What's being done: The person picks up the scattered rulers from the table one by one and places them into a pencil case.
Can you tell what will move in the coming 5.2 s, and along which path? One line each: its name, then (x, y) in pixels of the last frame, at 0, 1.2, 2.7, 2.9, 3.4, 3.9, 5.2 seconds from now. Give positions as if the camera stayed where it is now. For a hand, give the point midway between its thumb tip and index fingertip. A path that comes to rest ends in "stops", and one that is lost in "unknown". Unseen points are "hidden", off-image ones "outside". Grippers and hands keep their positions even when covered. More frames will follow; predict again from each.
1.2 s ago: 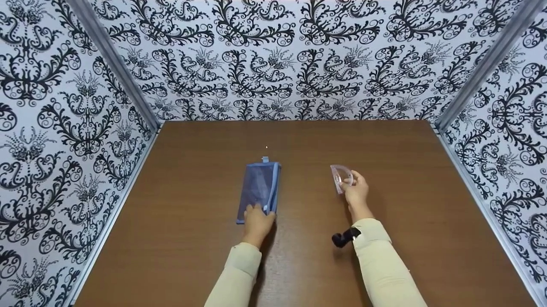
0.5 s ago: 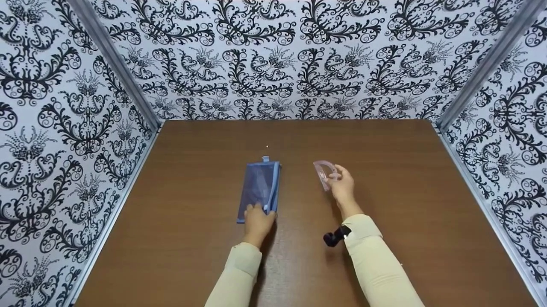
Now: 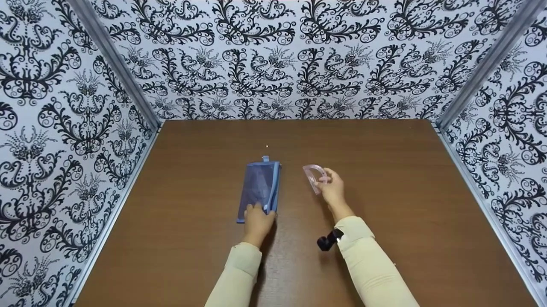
clear plastic protractor: (315, 177) (301, 186) (283, 194) (281, 194) (276, 194) (274, 192) (269, 191)
right hand: (321, 179) (307, 187) (286, 193) (283, 194) (281, 195) stops

